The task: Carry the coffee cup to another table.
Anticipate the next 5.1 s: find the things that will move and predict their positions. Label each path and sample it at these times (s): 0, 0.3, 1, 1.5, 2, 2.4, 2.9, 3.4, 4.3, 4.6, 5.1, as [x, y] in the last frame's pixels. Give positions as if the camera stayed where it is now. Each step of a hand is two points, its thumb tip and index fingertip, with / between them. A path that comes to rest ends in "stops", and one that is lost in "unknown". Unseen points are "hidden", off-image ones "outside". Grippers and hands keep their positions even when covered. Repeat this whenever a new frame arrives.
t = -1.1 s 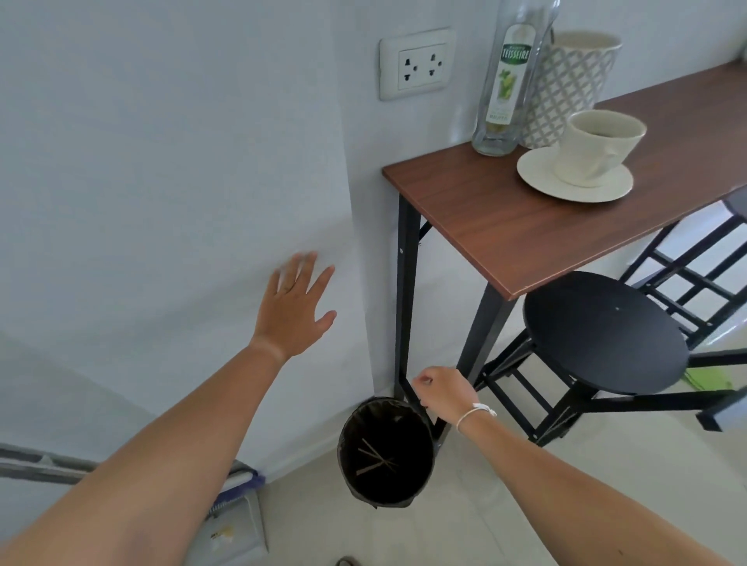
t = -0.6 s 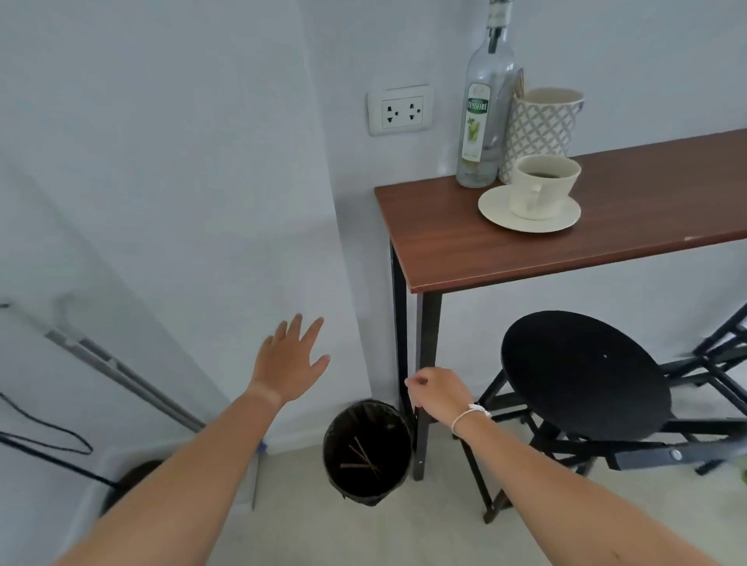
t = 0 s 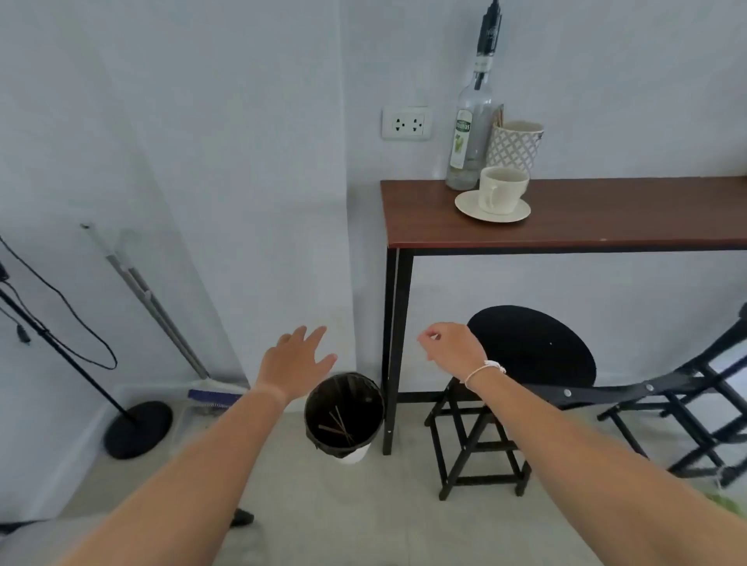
cream coffee cup: [503, 189] [503, 189] [503, 189] [503, 189] [503, 189] [502, 192] [500, 193] [502, 190] [528, 184] [527, 194] [539, 288]
cream saucer: [493, 208] [493, 208] [493, 208] [493, 208] [494, 215] [493, 214] [492, 215] [494, 213] [516, 210] [513, 219] [515, 320]
left hand: [334, 352]/[323, 322] [378, 373]/[362, 340] [544, 265]/[505, 260] [490, 207]/[461, 208] [481, 218]/[473, 224] [492, 221]/[473, 221] [495, 224]/[473, 222] [501, 220]/[480, 213] [520, 222]/[491, 211] [524, 235]/[490, 224] [549, 360]/[495, 344]
right hand: [423, 333]/[423, 344] [490, 338]/[485, 344] [652, 262]/[635, 270] [587, 195]/[576, 204] [526, 198]/[520, 209] [523, 207]/[510, 205] [524, 212]/[506, 207] [519, 209]/[502, 202] [537, 206]/[546, 200] [535, 213]/[538, 210] [544, 297]/[527, 293]

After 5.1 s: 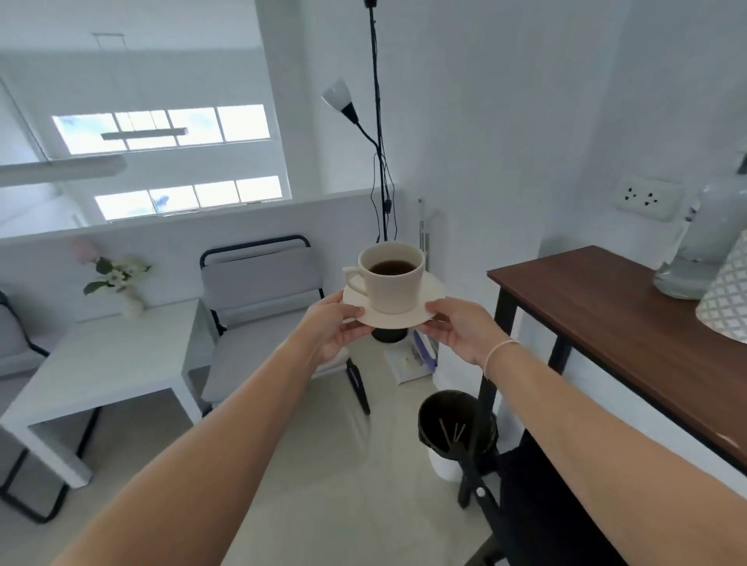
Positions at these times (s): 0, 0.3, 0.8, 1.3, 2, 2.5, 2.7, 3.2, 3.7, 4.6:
cream coffee cup: [391, 277] [217, 295] outside outside outside outside [17, 286] [78, 325] [101, 353] [106, 361]
cream saucer: [393, 301] [224, 321] [1, 363] outside outside outside [20, 296] [79, 332] [102, 358] [106, 364]
left hand: [364, 314]/[364, 292] [191, 335]/[200, 309] outside outside outside outside outside/[3, 294] [59, 336]/[66, 328] [83, 364]/[90, 354] [86, 372]/[89, 365]
right hand: [423, 308]/[424, 302] [255, 328]/[261, 323] [33, 359]/[42, 353] outside outside outside/[20, 278] [31, 295]/[53, 284] [89, 332]/[108, 323] [111, 360]/[128, 351] [117, 364]/[131, 353]

